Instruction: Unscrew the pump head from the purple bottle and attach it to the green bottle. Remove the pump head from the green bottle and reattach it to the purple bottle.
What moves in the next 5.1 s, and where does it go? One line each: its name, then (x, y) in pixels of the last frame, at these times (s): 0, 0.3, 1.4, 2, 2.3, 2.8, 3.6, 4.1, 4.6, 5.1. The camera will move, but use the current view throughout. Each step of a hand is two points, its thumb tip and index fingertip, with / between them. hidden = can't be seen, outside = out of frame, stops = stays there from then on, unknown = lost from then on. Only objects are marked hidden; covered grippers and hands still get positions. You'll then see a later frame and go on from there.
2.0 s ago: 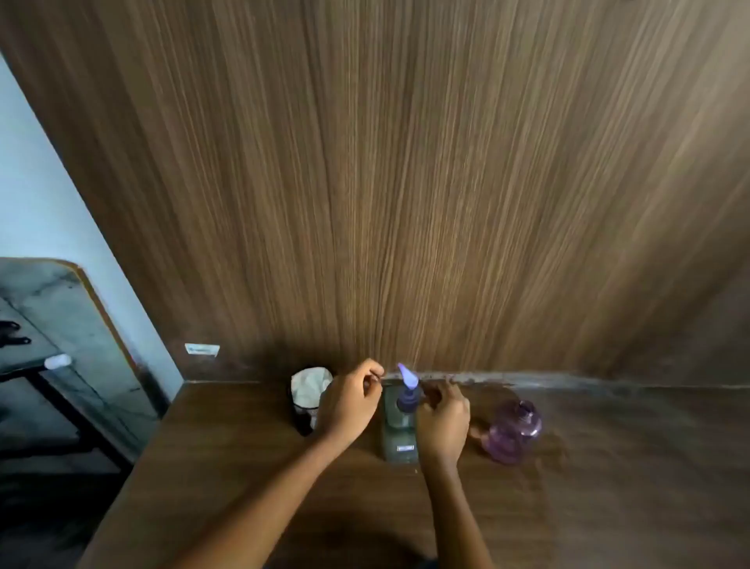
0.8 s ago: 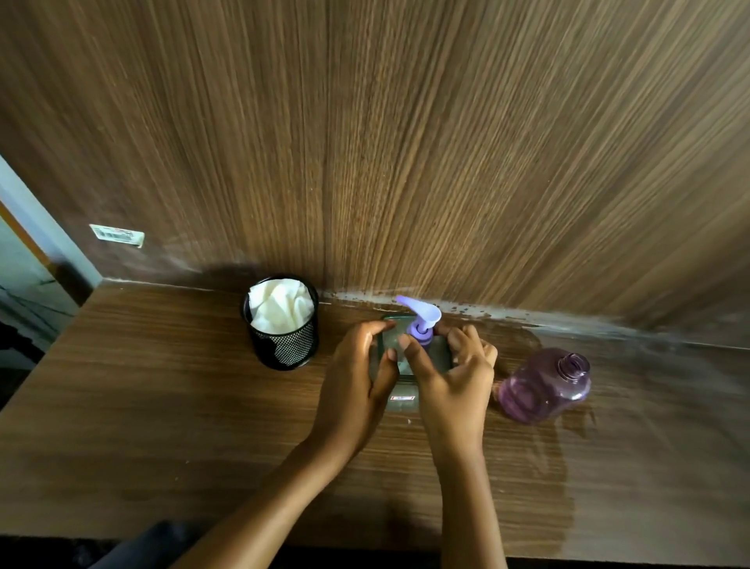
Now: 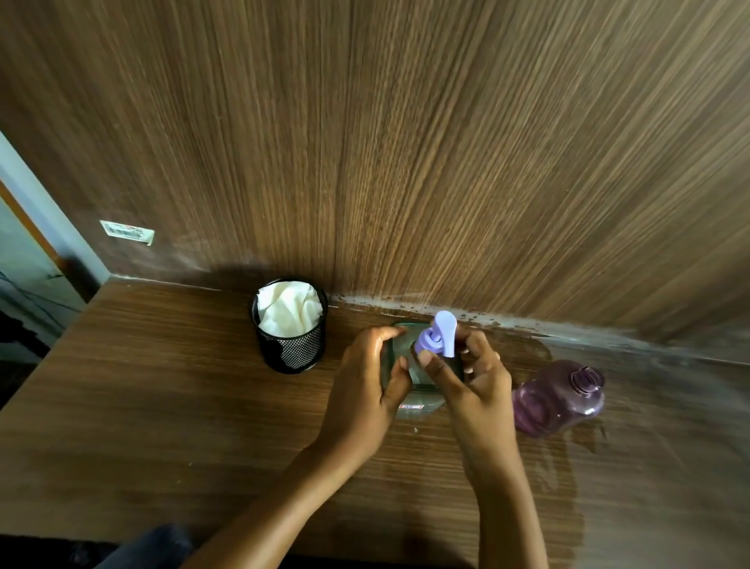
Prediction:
lavender pump head: (436, 336) (438, 333) (434, 333) (437, 337) (438, 335) (437, 334) (434, 333) (511, 300) outside outside
left hand: (406, 356)/(403, 331) (409, 356)/(403, 331) (410, 358)/(403, 332) (411, 358)/(403, 331) (412, 358)/(403, 331) (409, 359)/(405, 331) (411, 356)/(401, 332) (409, 358)/(411, 329) (501, 406)/(502, 351) (639, 422)/(566, 336)
right hand: (418, 349)/(425, 329) (410, 354)/(439, 317) (420, 352)/(418, 331) (420, 347)/(422, 333) (404, 351)/(433, 315) (423, 355)/(425, 321) (403, 354)/(437, 314) (484, 313)/(500, 288) outside outside

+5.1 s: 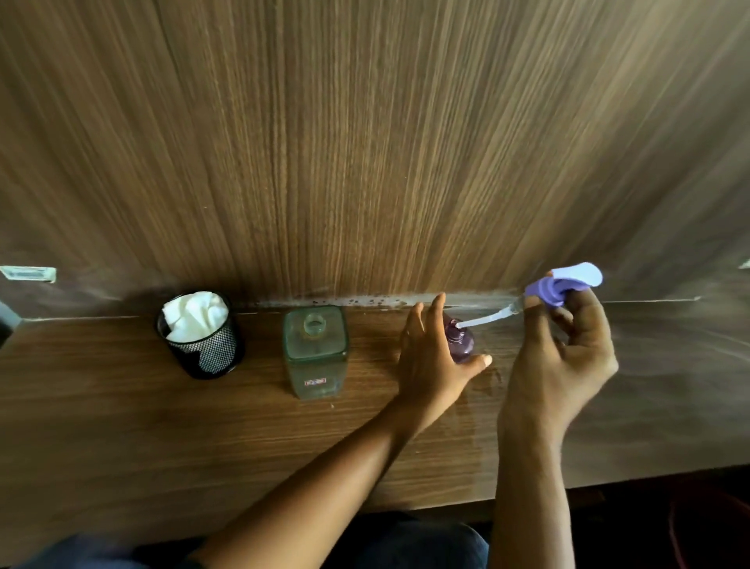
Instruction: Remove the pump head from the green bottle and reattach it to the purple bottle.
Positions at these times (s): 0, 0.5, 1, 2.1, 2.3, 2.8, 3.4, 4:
lavender pump head: (558, 286) (489, 279) (463, 307) (462, 313) stops
left hand: (494, 354)/(440, 298) (484, 363)/(450, 318) (472, 368)/(449, 327) stops
right hand: (535, 297)/(549, 280) (473, 296)/(479, 272) (460, 331)/(451, 308) (447, 329)/(461, 316) (437, 326)/(464, 303) (441, 324)/(467, 319) (457, 331)/(467, 317) (445, 329)/(455, 317)

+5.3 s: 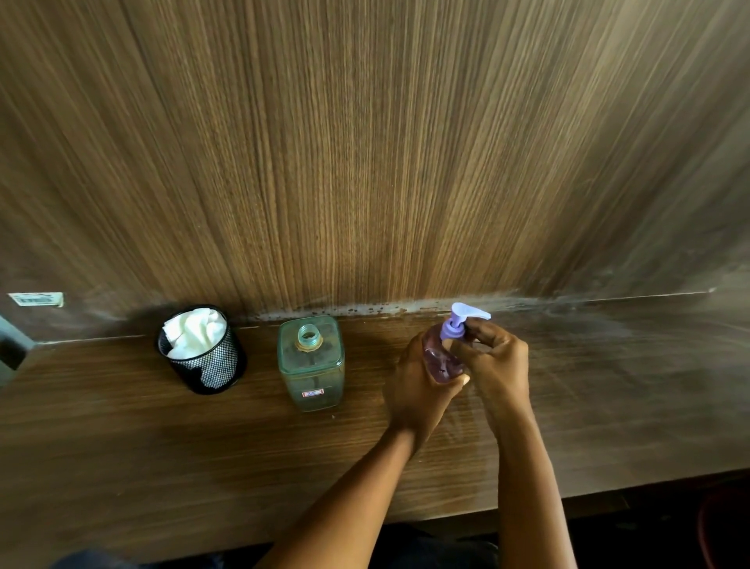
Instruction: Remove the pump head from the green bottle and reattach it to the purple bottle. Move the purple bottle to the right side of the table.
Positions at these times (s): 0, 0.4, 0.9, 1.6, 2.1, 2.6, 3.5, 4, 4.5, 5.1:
square green bottle: (312, 363) (312, 363) (312, 363) (312, 363) (312, 363) (312, 363) (312, 356) (250, 419) (246, 444) (244, 445)
left hand: (471, 375)/(444, 330) (469, 374)/(443, 331) (471, 363)/(437, 331) (324, 426)/(337, 415) (323, 421)/(337, 411) (311, 410)/(325, 400) (339, 393)/(292, 312) (287, 464)/(241, 364) (279, 505)/(237, 394) (274, 504)/(236, 392)
right hand: (444, 346)/(451, 321) (444, 346)/(450, 318) (438, 345)/(446, 315) (428, 357)/(444, 327) (433, 369)/(435, 336) (428, 368)/(442, 332) (452, 360)/(489, 289) (467, 341)/(477, 302) (444, 355)/(473, 303) (428, 366)/(469, 309)

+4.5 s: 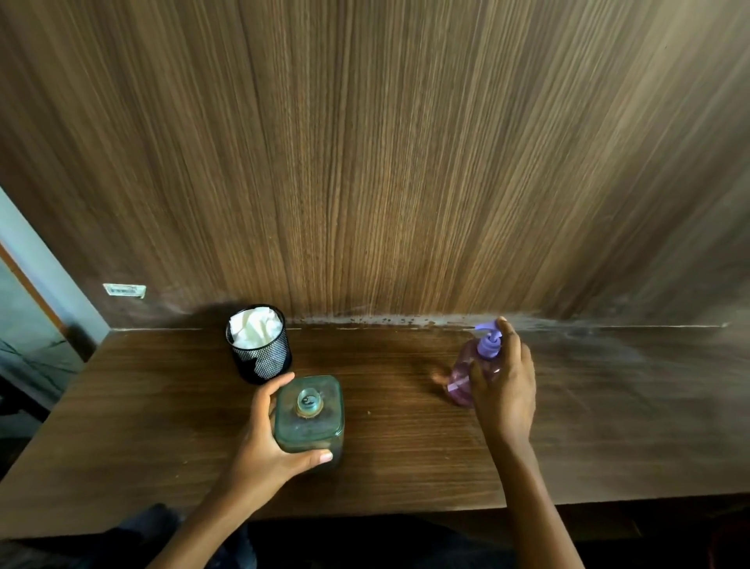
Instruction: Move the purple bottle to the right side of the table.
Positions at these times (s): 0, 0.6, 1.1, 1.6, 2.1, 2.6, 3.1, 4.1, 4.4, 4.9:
lavender pump head: (490, 340) (488, 340) (488, 340) (487, 342) (487, 340) (487, 341) (486, 341) (486, 340) (487, 340) (520, 304)
round purple bottle: (472, 373) (471, 370) (470, 369) (470, 371) (470, 367) (471, 368) (470, 367) (470, 365) (471, 366) (497, 332)
right hand: (474, 362)/(502, 317) (458, 372)/(498, 322) (457, 373)/(500, 321) (454, 375)/(496, 326) (451, 373)/(503, 321) (457, 370)/(500, 322) (454, 372)/(499, 325) (453, 371)/(498, 320) (455, 371)/(502, 321) (491, 332)/(540, 288)

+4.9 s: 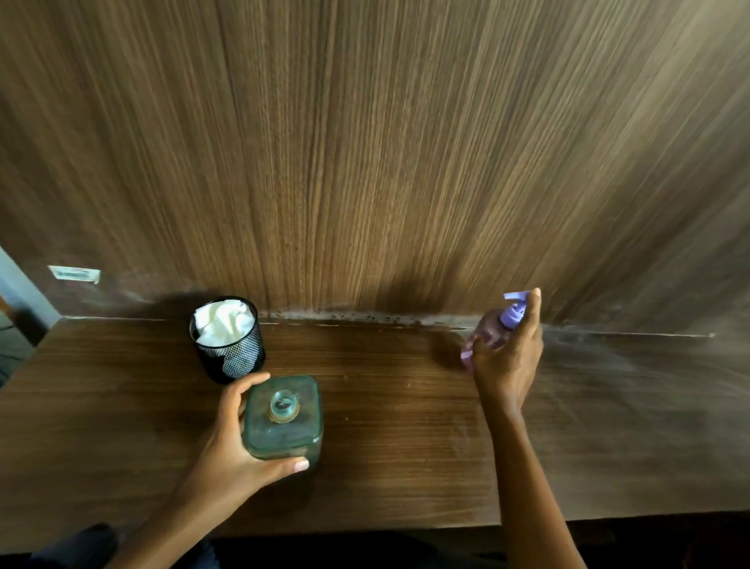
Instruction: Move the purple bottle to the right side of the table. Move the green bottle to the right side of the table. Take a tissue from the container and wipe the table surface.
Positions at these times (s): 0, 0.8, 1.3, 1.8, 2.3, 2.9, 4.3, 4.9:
lavender pump head: (516, 310) (505, 291) stops
square green bottle: (284, 422) (292, 418) (295, 417) (310, 416) (507, 362) (520, 361) stops
left hand: (312, 487)/(279, 379) (316, 469)/(282, 370) (294, 469)/(265, 377) (231, 433)/(248, 386) (268, 401)/(267, 374) (275, 401)/(280, 377) (184, 364)/(197, 362) (153, 333)/(159, 328)
right hand: (482, 338)/(538, 293) (472, 315)/(539, 277) (274, 429)/(310, 371) (263, 430)/(327, 380) (487, 359)/(533, 340) (500, 364)/(558, 339) (363, 343)/(356, 333) (239, 315)/(243, 296)

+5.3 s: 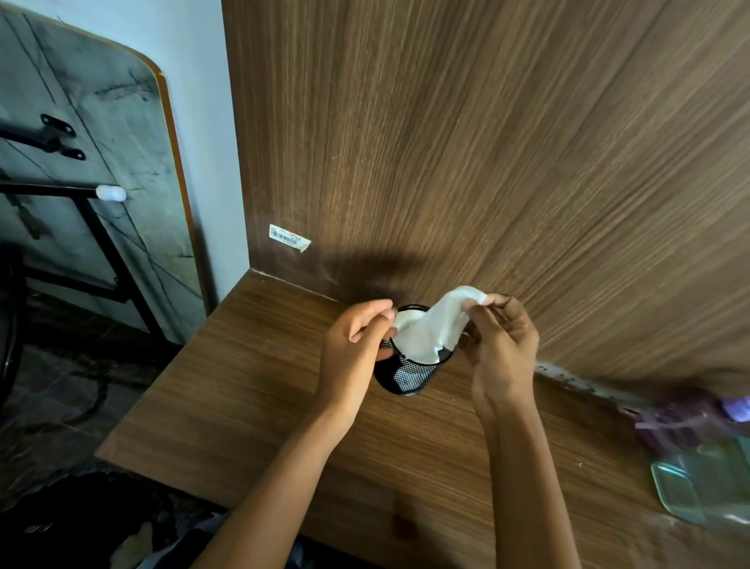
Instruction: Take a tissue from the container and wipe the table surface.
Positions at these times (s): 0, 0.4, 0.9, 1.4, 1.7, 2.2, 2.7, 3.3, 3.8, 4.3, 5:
white tissue: (442, 323) (429, 324) (445, 332) (430, 333) (424, 352) (522, 399) (572, 514) (580, 491) (554, 445) (567, 436) (527, 418)
left hand: (389, 309)/(395, 297) (404, 310)/(399, 306) (463, 331)/(441, 319) (414, 307)/(426, 312) (360, 298)/(382, 315) (402, 309)/(420, 334) (464, 368)/(475, 392) (444, 367)/(457, 386) (454, 357)/(466, 375) (437, 340)/(451, 362) (436, 347)/(402, 308)
right hand: (466, 302)/(475, 303) (465, 307)/(472, 306) (462, 308)/(453, 304) (442, 325)/(455, 331) (490, 316)/(502, 324) (599, 362)/(614, 380) (617, 509)/(599, 494) (531, 434)/(594, 447) (522, 426)/(546, 399) (532, 411)/(559, 388) (495, 395)/(516, 368)

